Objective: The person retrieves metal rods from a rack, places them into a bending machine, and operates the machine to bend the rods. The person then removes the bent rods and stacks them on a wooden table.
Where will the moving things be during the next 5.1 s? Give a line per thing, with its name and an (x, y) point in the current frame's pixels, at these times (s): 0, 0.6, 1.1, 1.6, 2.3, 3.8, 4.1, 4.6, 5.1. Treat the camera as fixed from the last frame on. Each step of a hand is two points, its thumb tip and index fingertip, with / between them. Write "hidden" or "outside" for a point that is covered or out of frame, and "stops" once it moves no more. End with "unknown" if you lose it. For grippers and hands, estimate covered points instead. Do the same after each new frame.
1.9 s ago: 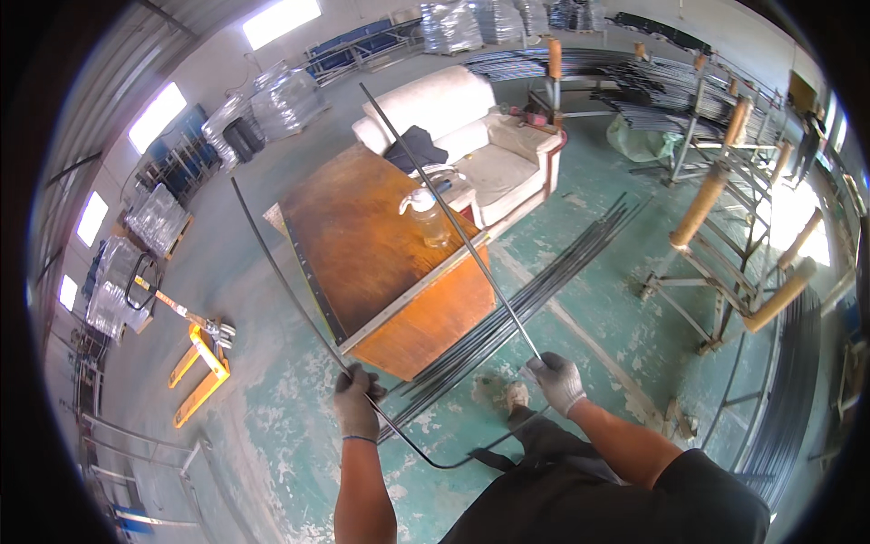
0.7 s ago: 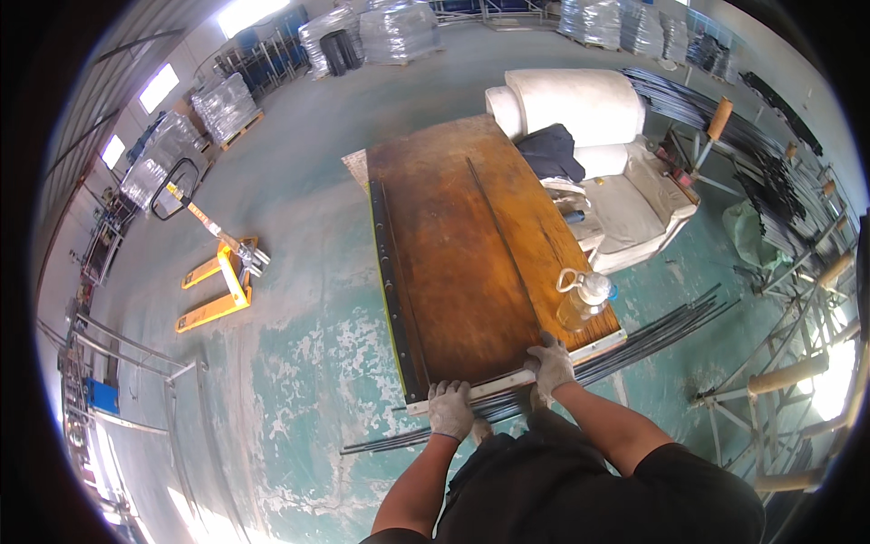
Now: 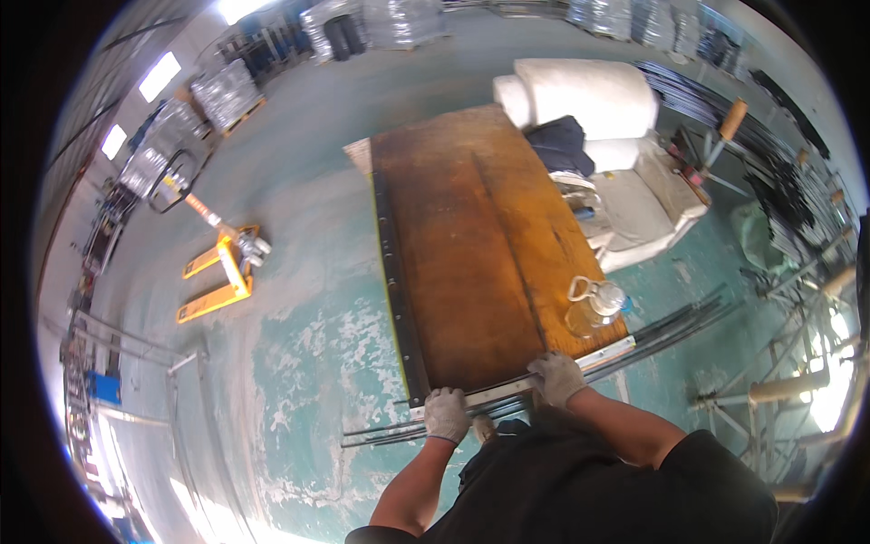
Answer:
single U-shaped bent metal rod: (492, 386) (500, 386) (495, 387) (483, 398) (492, 416) (507, 386) (492, 378) (481, 373) (496, 382)
clear plastic water bottle: (594, 309) (597, 302) (599, 296) (645, 251) (583, 325) hidden hidden hidden hidden
left hand: (459, 404)/(459, 401) (480, 362)/(478, 357) (474, 349)/(470, 349) (466, 356)/(460, 356) (451, 372)/(451, 368) (497, 398)/(496, 383) (501, 371)/(506, 368) (425, 372)/(423, 366) (468, 403)/(467, 394)
right hand: (534, 374)/(535, 369) (584, 287)/(587, 280) (585, 282)/(583, 270) (655, 226)/(655, 234) (592, 333)/(592, 332) (536, 356)/(540, 350) (498, 346)/(496, 346) (534, 322)/(535, 327) (542, 356)/(549, 341)

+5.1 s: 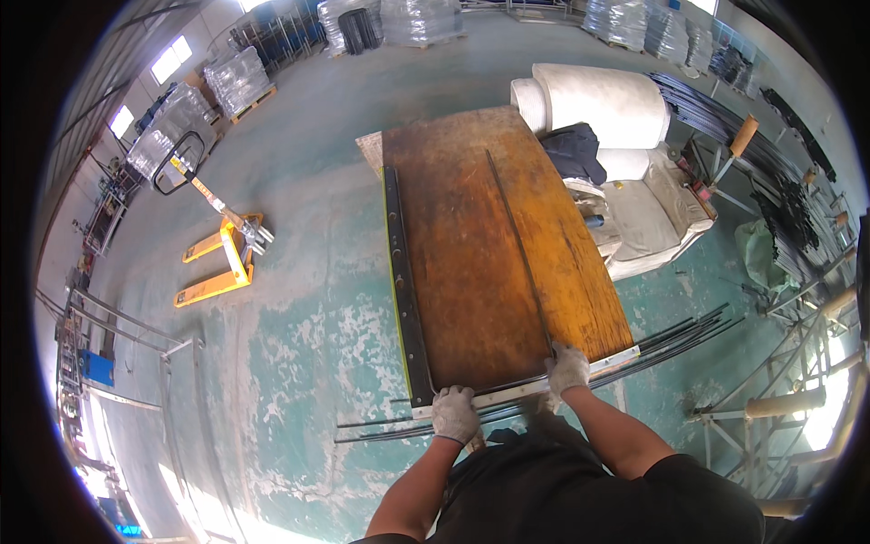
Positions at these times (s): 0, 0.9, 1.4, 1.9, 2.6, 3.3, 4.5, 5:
single U-shaped bent metal rod: (500, 385) (496, 390) (505, 431) (549, 491) outside outside hidden hidden
left hand: (471, 405)/(470, 396) (467, 411)/(464, 402) (429, 396)/(446, 402) (507, 381)/(496, 393) (720, 519)/(711, 519) outside outside outside
right hand: (548, 361)/(555, 347) (550, 357)/(557, 354) (573, 392)/(570, 395) (609, 467)/(610, 468) outside outside outside outside

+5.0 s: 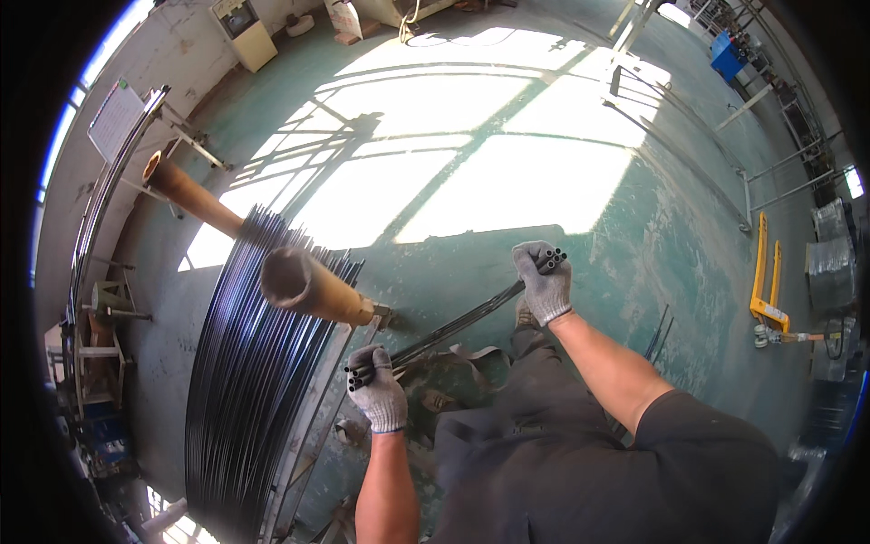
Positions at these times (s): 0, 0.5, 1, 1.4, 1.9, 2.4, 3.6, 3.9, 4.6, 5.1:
bundle of U-shaped bent metal rods: (458, 324) (486, 255) (494, 246) (491, 249) (496, 239) stops
left hand: (379, 351)/(379, 351) (473, 219)/(471, 220) (481, 205)/(475, 204) (480, 220)/(476, 216) (479, 203)/(475, 203) (496, 183)/(491, 176) (513, 170)/(504, 159) (477, 174)/(467, 165) (504, 163)/(506, 156) (536, 187)/(535, 180)
right hand: (518, 254)/(517, 257) (586, 180)/(584, 182) (577, 191)/(578, 192) (580, 203)/(579, 201) (582, 187)/(579, 182) (560, 169)/(559, 165) (549, 169)/(549, 160) (564, 160)/(564, 154) (545, 175)/(554, 171) (533, 209)/(527, 206)

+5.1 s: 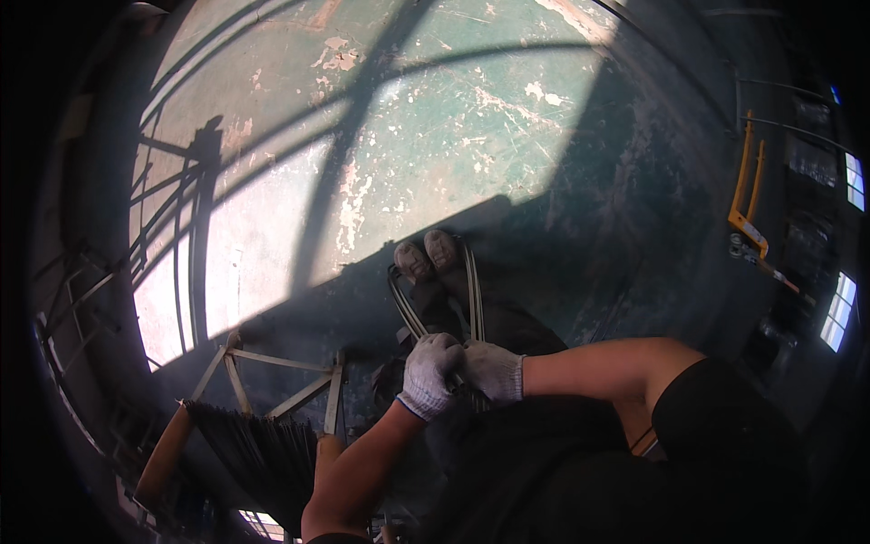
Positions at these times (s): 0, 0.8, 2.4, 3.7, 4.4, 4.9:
left hand: (464, 373)/(460, 358) (393, 375)/(391, 370) unknown
right hand: (464, 392)/(455, 383) (505, 329)/(516, 331) unknown

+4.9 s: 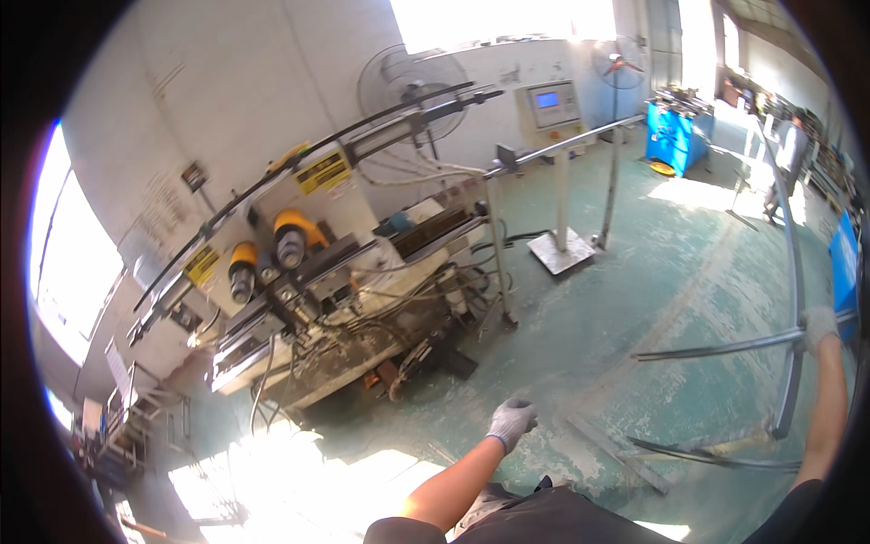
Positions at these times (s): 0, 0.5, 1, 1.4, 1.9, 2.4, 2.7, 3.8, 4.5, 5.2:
bundle of U-shaped bent metal rods: (775, 343) (727, 393) hidden hidden hidden hidden hidden hidden hidden hidden
long metal hex key: hidden hidden hidden (233, 224) (233, 224) (238, 232) (245, 225) (186, 381) (173, 385) (174, 337)
left hand: (535, 409)/(532, 408) (387, 419)/(390, 419) (268, 342)/(266, 340) (245, 317)/(242, 313) (250, 318)/(251, 316) (251, 319)/(251, 313) (246, 320)/(248, 318) (159, 395)/(160, 393) (145, 371)/(146, 368) (147, 329)/(149, 330)
right hand: (805, 344)/(808, 334) (789, 345)/(792, 340) (661, 292)/(670, 283) (298, 198)/(298, 193) (208, 219)/(210, 215) (213, 232)/(213, 227) (210, 231)/(210, 229) (150, 368)/(153, 366) (152, 361)/(154, 363) (154, 344)/(159, 344)

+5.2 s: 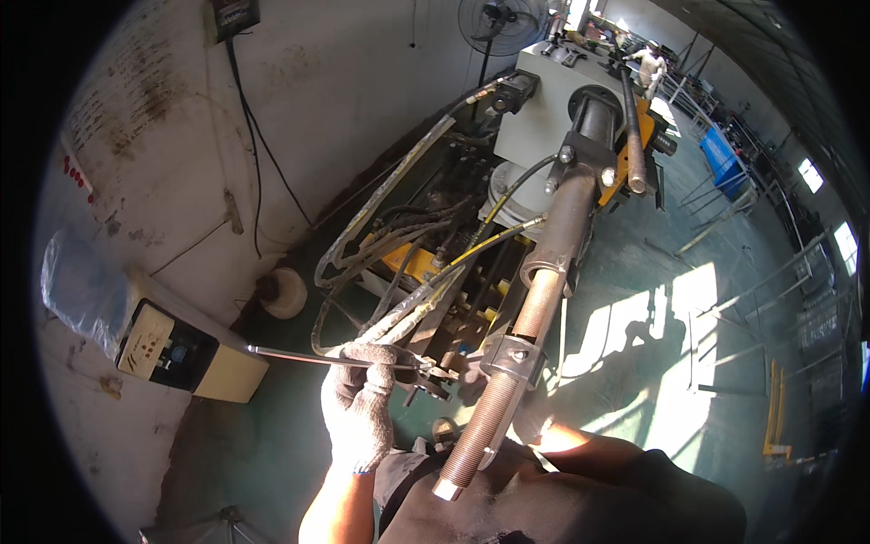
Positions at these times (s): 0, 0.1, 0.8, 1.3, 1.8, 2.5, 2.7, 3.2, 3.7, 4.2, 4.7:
long metal hex key: (340, 360) (360, 330) (422, 306) (421, 319) (415, 334) (428, 342) (428, 342) (467, 309) (486, 304) (453, 261) (378, 271)
metal stop collar with guide bar: (511, 358) (516, 358) (515, 356) (514, 356) (510, 353) (509, 346) (512, 344) (516, 339) (518, 350) (529, 357) (509, 352)
left hand: (387, 361)/(386, 360) (409, 342)/(407, 340) (453, 329)/(458, 331) (457, 332)/(462, 337) (460, 345)/(464, 346) (376, 205)/(386, 203) (383, 193)/(393, 194) (507, 187)/(512, 198) (525, 224)/(527, 243) (507, 233)/(507, 250) (474, 258)/(477, 264)
right hand: (501, 357)/(475, 357) (567, 344)/(517, 338) (592, 336)/(520, 317) (585, 334)/(519, 317) (580, 338)/(526, 317) (557, 331)/(510, 335) (559, 333)/(510, 333) (547, 334)/(505, 333) (564, 332)/(506, 323) (543, 322)/(496, 319) (513, 384)/(488, 344)

